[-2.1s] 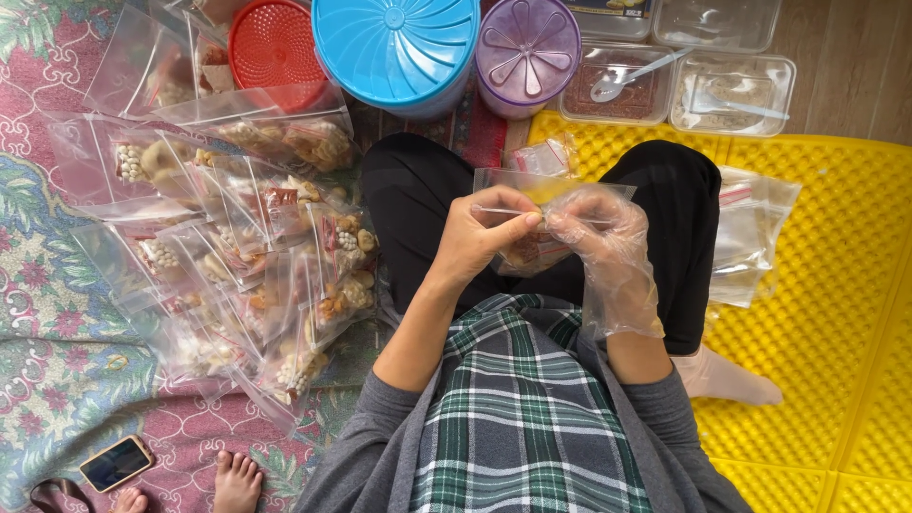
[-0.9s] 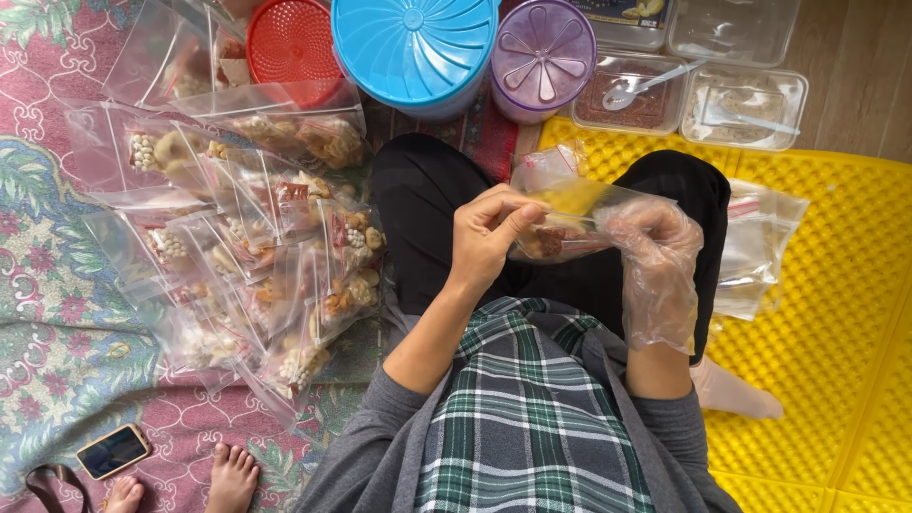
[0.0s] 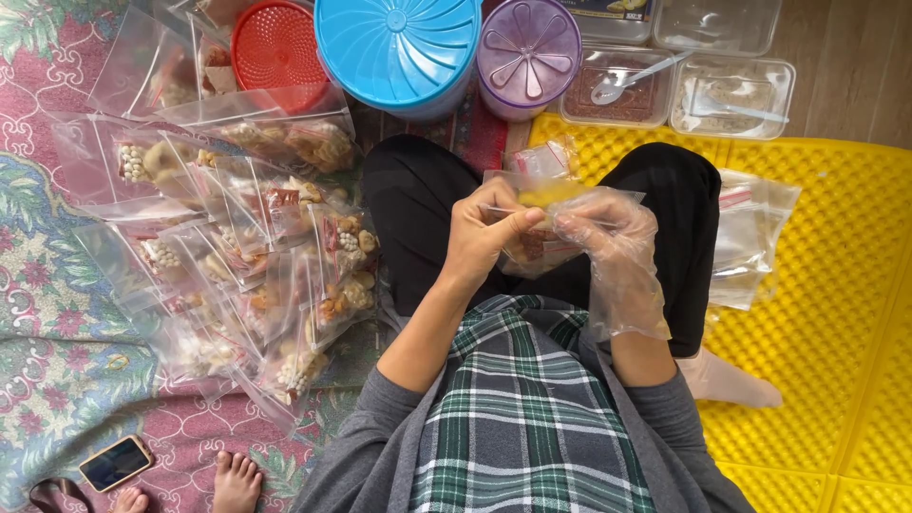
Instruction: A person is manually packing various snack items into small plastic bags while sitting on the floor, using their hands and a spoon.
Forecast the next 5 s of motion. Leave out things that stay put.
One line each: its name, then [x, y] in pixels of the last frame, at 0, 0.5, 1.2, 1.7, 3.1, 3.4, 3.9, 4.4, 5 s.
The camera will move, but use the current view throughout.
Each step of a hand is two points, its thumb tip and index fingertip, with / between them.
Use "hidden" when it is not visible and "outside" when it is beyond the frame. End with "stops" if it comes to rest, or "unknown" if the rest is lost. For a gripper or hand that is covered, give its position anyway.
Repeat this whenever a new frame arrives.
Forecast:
clear zip bag of snacks: [547, 228] [559, 221] [396, 180] [293, 178] [311, 171] [311, 158] stops
left hand: [542, 213]/[533, 215] [537, 247]/[542, 170] [353, 191]/[360, 182] [253, 161]/[252, 163] [272, 185]/[281, 178] [286, 166]/[270, 140] [361, 178]/[364, 186] [517, 172]/[531, 140] [529, 152]/[529, 137]
right hand: [554, 218]/[567, 224] [604, 186]/[612, 199] [576, 224]/[580, 177] [632, 218]/[634, 193] [643, 219]/[647, 197] [665, 218]/[669, 197] [850, 247]/[857, 235] [807, 237]/[813, 225] [712, 214]/[717, 194]

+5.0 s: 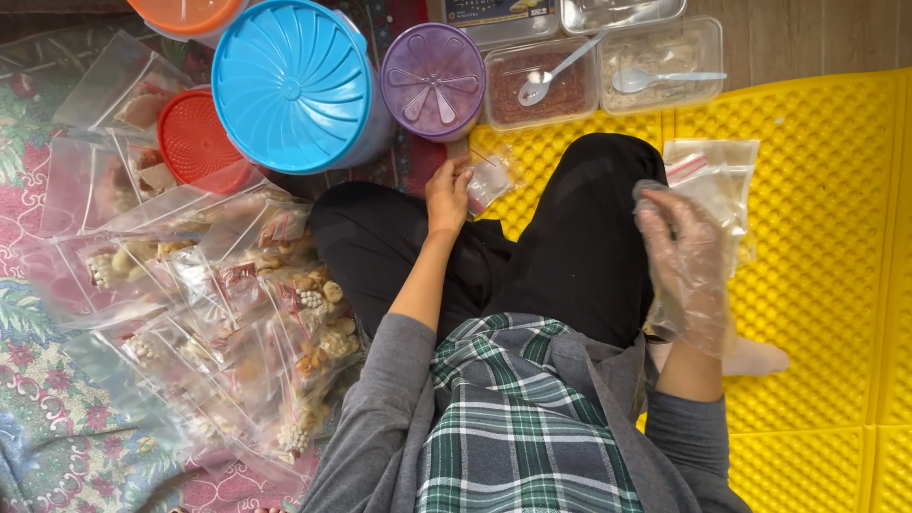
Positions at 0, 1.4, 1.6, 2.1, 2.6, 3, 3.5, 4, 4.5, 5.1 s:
tiny clear zip bag: [482, 182] [468, 259] [475, 274] [474, 284] [462, 260] [454, 265] [454, 260] [477, 272] [477, 276] [461, 270]
left hand: [470, 172]/[466, 157] [463, 277]/[458, 273] [475, 286]/[468, 281] [459, 284]/[474, 280] [470, 281]/[468, 272] [469, 281]/[466, 281] [461, 278]/[456, 291] [495, 293]/[479, 258] [495, 297]/[477, 260] [483, 272]/[464, 244]
right hand: [640, 212]/[641, 191] [483, 267]/[497, 246] [481, 277]/[475, 250] [475, 281]/[479, 255] [462, 279]/[479, 258] [464, 277]/[468, 280] [475, 266]/[483, 276] [483, 268]/[485, 275] [486, 269]/[492, 279] [475, 284]/[464, 270]

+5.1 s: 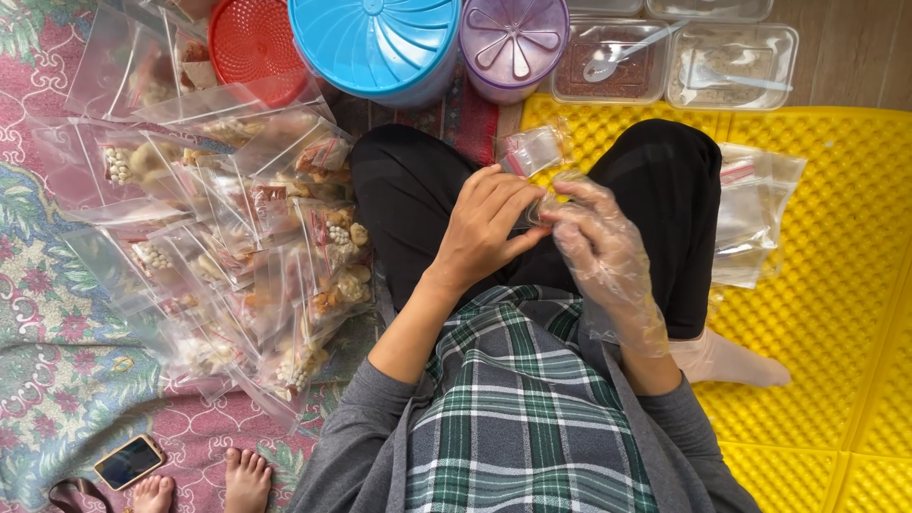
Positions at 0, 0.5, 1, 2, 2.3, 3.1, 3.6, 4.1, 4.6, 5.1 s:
tiny clear zip bag: [537, 212] [522, 215] [532, 200] [532, 126] [534, 124] [527, 129] [533, 127] stops
clear rectangular container lid: [608, 61] [608, 61] [608, 61] [608, 61] [615, 55] [535, 24] [527, 24] stops
left hand: [551, 223]/[544, 187] [549, 220]/[542, 184] [544, 215]/[543, 174] [549, 135]/[542, 100] [552, 134]/[544, 98] [548, 135]/[539, 105] [550, 135]/[544, 103] stops
right hand: [559, 224]/[546, 210] [540, 219]/[532, 212] [545, 205]/[540, 191] [599, 100]/[599, 85] [600, 93]/[597, 96] [524, 53]/[533, 60] [553, 42]/[558, 27] [672, 29]/[674, 32] [651, 39]/[661, 25] [654, 39]/[645, 37]

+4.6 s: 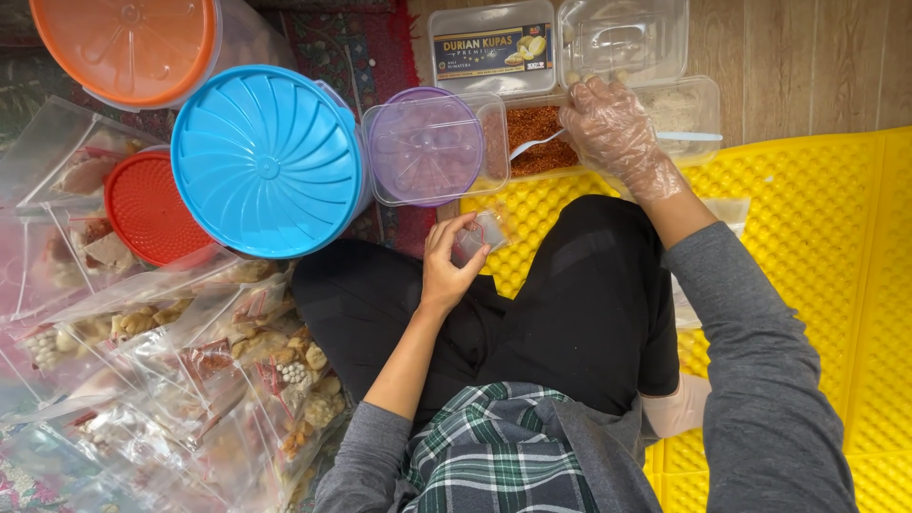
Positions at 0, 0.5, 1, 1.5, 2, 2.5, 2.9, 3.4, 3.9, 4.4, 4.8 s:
tiny clear zip bag: [467, 241] [467, 242] [468, 241] [494, 223] [529, 171] [544, 157] [533, 158] [521, 156] [521, 184] [516, 186] [534, 160]
pale blue plastic spoon: [544, 140] [542, 146] [556, 141] [562, 134] [600, 130] [596, 139] [563, 156] [601, 128] [590, 128] [584, 137] [610, 129]
left hand: [487, 248]/[474, 217] [487, 249]/[474, 217] [488, 249]/[472, 213] [517, 226]/[503, 192] [545, 182]/[531, 150] [557, 173]/[543, 135] [547, 163]/[533, 125] [533, 166]/[519, 129] [511, 178]/[517, 155] [530, 195]/[519, 162] [548, 175]/[534, 138]
right hand: [568, 127]/[574, 116] [568, 137]/[558, 138] [565, 136]/[568, 114] [591, 110]/[573, 116] [646, 111]/[624, 115] [634, 114]/[611, 125] [570, 159]/[565, 164] [634, 112]/[617, 115] [620, 110]/[603, 114] [613, 114]/[594, 120] [659, 112]/[637, 117]

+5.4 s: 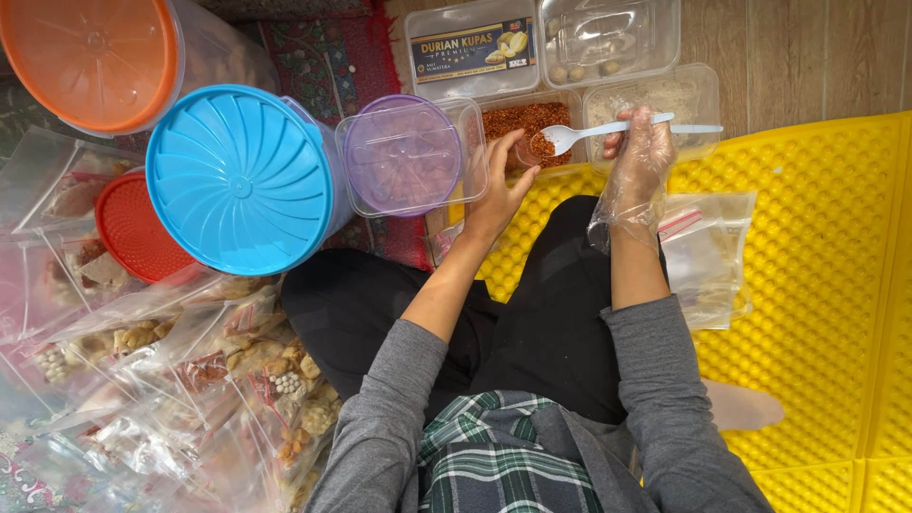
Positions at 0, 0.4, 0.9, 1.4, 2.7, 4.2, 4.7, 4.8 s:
tiny clear zip bag: [526, 154] [524, 154] [508, 152] [516, 151] [513, 181] [509, 199] [529, 170] [529, 171]
pale blue plastic spoon: [594, 131] [573, 140] [564, 149] [572, 133] stops
left hand: [538, 170]/[522, 131] [542, 169]/[525, 127] [524, 160]/[504, 119] [535, 162]/[513, 123] [506, 159]/[514, 139] [513, 200]/[507, 181] [550, 192]/[529, 147] [548, 191]/[528, 147]
right hand: [644, 109]/[622, 115] [605, 116]/[585, 129] [596, 150]/[581, 148] [638, 140]/[651, 142] [573, 138]/[575, 129] [523, 200]/[536, 198] [537, 184]/[549, 188] [535, 184]/[550, 188]

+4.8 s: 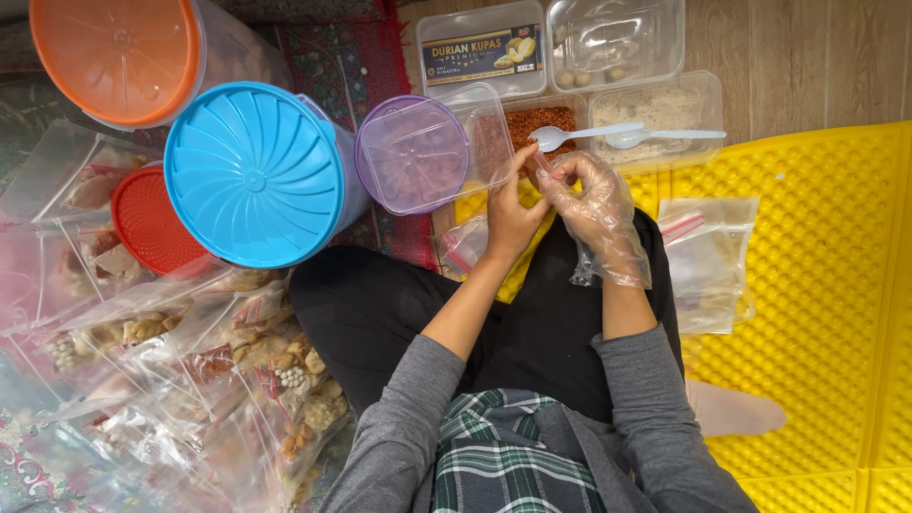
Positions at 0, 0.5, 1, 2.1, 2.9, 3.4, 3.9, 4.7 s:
tiny clear zip bag: [536, 170] [510, 207] [506, 214] [525, 181] [544, 152] [534, 157] [539, 171] [535, 166]
pale blue plastic spoon: [579, 134] [579, 134] [579, 134] [599, 121] [612, 128] [618, 131] [573, 138] [615, 135]
left hand: [554, 191]/[535, 147] [533, 214]/[506, 180] [527, 223]/[505, 190] [547, 190]/[529, 156] [566, 166]/[546, 127] [555, 169]/[529, 131] [556, 188]/[533, 149] [554, 179]/[532, 144]
right hand: [542, 182]/[556, 186] [521, 153]/[520, 162] [622, 111]/[638, 102] [654, 102]/[627, 106] [651, 104]/[628, 119] [659, 122]/[630, 130] [596, 116]/[581, 126] [675, 112]/[648, 121]

